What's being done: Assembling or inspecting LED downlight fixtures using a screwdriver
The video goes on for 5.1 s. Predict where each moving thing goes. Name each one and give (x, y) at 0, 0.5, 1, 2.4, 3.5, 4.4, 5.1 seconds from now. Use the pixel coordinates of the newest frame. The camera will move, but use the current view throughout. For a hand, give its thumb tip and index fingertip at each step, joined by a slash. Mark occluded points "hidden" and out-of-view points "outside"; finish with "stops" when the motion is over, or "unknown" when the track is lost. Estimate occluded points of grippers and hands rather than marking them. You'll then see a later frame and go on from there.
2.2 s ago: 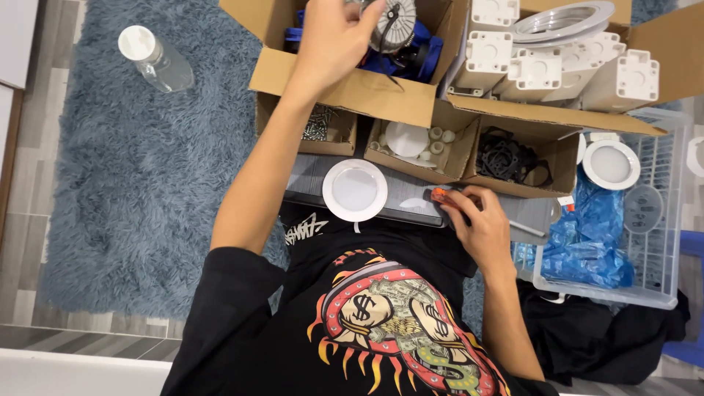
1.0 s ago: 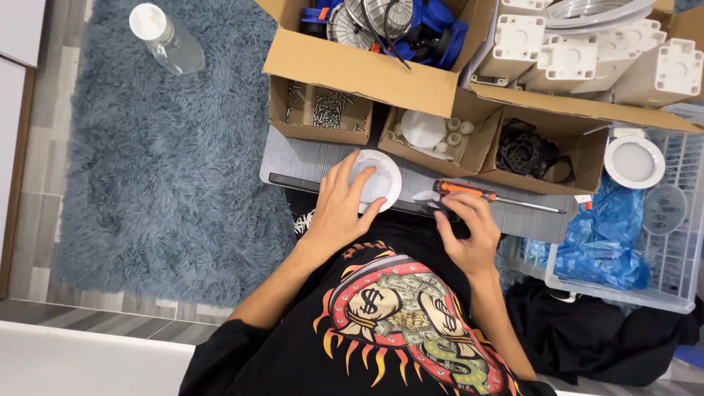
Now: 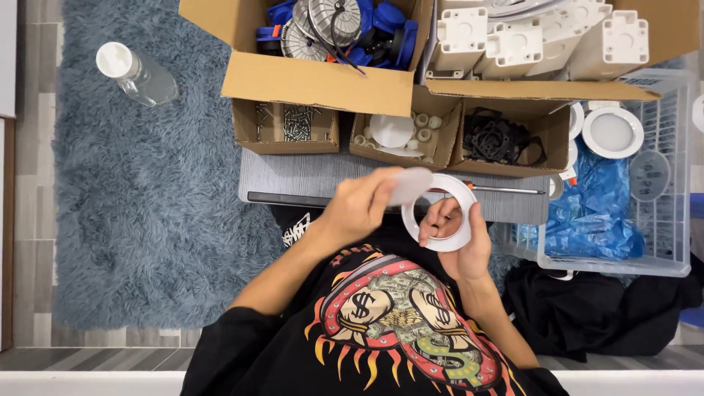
white trim ring: (440, 212) (445, 213) (441, 214) (430, 177) outside (526, 5) (526, 5)
frosted diffuser disc: (408, 186) (401, 134) stops
large white trim ring: (574, 119) (574, 119) (574, 119) (574, 119) (574, 119) (546, 121) (596, 143)
left hand: (394, 185)/(407, 177) (415, 176)/(417, 154) (412, 223)/(433, 204) (399, 201)/(399, 164) (411, 209)/(416, 201) (398, 199)/(405, 193) (398, 201)/(404, 195)
right hand: (481, 204)/(443, 212) (490, 208)/(449, 215) (489, 208)/(458, 206) (472, 190)/(473, 181) outside (546, 130)/(550, 139) (617, 156)/(619, 161)

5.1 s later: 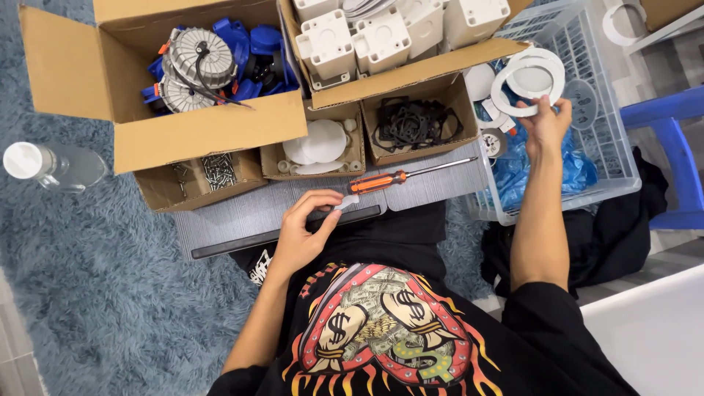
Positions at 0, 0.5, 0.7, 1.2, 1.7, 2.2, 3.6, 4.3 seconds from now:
large white trim ring: (527, 86) (540, 176) (389, 242) (349, 209) (351, 217) (351, 214) (468, 12) (468, 12)
left hand: (338, 211)/(341, 203) (338, 228)/(347, 209) (334, 239)/(346, 193) (330, 238)/(318, 203) (323, 229)/(325, 227) (314, 217)/(313, 217) (336, 210)/(336, 204) (334, 205)/(337, 200)
right hand: (548, 94)/(551, 97) (575, 189)/(593, 184) (450, 244)/(438, 244) (391, 212)/(385, 191) (388, 202)/(390, 193) (391, 197)/(392, 188) (551, 43)/(541, 9) (475, 84)/(500, 71)

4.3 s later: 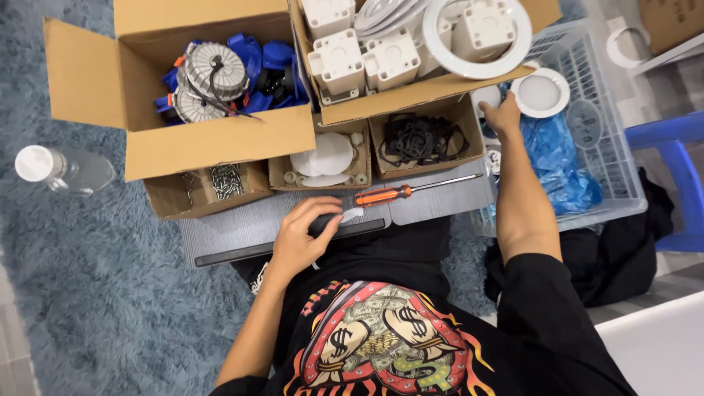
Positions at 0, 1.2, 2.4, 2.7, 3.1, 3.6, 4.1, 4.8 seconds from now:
orange-handled screwdriver: (415, 189) (415, 189) (415, 189) (415, 189) (412, 189) (466, 225) (415, 202) (412, 204)
gray LED downlight housing: (486, 101) (444, 241) (407, 225) (368, 239) (345, 224) (348, 218) stops
frosted diffuser disc: (486, 99) (440, 249) (317, 160) stops
left hand: (339, 217)/(342, 212) (414, 315)/(408, 286) (340, 203)/(335, 175) (361, 306)/(326, 209) (355, 262)/(306, 205) (359, 255)/(310, 203) (362, 252)/(313, 205) (364, 254)/(320, 206)
right hand: (480, 101)/(506, 89) (471, 247)/(462, 230) (418, 216)/(412, 212) (386, 226)/(375, 219) (395, 205)/(387, 189) (471, 224)/(547, 216) (434, 205)/(484, 189) (430, 208)/(479, 189)

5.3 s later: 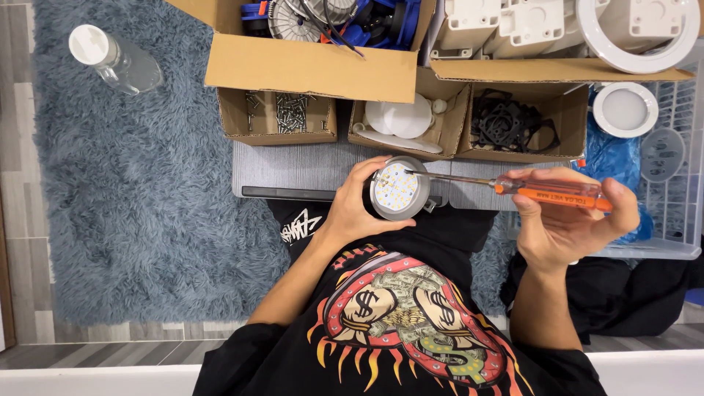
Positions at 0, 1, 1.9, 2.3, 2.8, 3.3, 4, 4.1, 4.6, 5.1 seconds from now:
orange-handled screwdriver: (506, 187) (511, 176) (521, 181) (508, 192) (495, 203) (511, 188) (503, 199) (500, 199) (487, 203) (465, 223)
right hand: (523, 194)/(606, 187) (526, 172)/(614, 165) (544, 186)/(627, 174) (529, 198)/(608, 179) (513, 217)/(590, 203) (521, 183)/(606, 174) (518, 208)/(613, 187) (520, 207)/(608, 190) (506, 209)/(581, 187) (472, 237)/(555, 227)

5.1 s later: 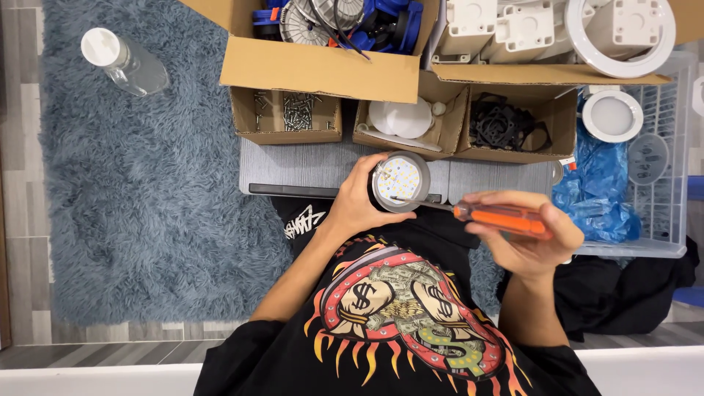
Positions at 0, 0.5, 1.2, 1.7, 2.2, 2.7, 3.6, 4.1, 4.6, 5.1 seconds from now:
orange-handled screwdriver: (466, 212) (476, 194) (471, 185) (449, 184) (546, 185) (461, 205) (472, 202) (496, 190) (481, 184) (481, 168)
gray LED downlight housing: (399, 181) (399, 185) (399, 184) (401, 184) (397, 188) (406, 193) (405, 195) (391, 146) outside outside
left hand: (412, 217)/(385, 158) (410, 219)/(385, 160) (410, 219)/(384, 160) (412, 220)/(385, 161) (407, 226)/(383, 168) (419, 232)/(375, 187) (358, 178)/(373, 159) (377, 163)/(373, 95) outside (395, 59)/(412, 46)
right hand: (473, 227)/(550, 212) (496, 201)/(570, 185) (494, 195)/(566, 184) (446, 201)/(527, 187) (563, 177)/(624, 125) (432, 207)/(432, 186) (436, 214)/(441, 182) (495, 195)/(486, 185) (439, 189)/(440, 174) (495, 179)/(501, 171)

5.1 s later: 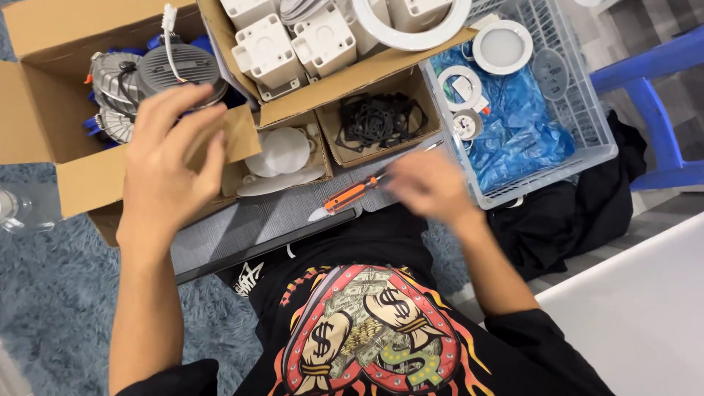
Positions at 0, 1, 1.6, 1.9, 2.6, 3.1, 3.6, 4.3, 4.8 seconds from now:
white downlight trim with diffuser: (502, 47) (518, 54) (620, 134) (498, 200) (267, 301) (281, 290) (276, 263) (241, 243) (183, 260)
gray LED downlight housing: hidden hidden (594, 126) (523, 163) (278, 291) (305, 264) (294, 239) (274, 242) (294, 237)
left hand: (216, 131)/(223, 113) (318, 248)/(326, 234) (343, 274)/(349, 261) (352, 317)/(326, 257) (325, 340)/(211, 252) (335, 345)/(272, 281) (323, 331)/(253, 247) (217, 282)/(222, 192) (110, 306)/(137, 232)
right hand: (394, 180)/(396, 170) (516, 73)/(520, 64) (614, 189)/(637, 125) (496, 232)/(551, 198) (337, 300)/(325, 237) (333, 294)/(302, 212) (329, 266)/(298, 194) (287, 286)/(270, 203) (293, 282)/(302, 202)

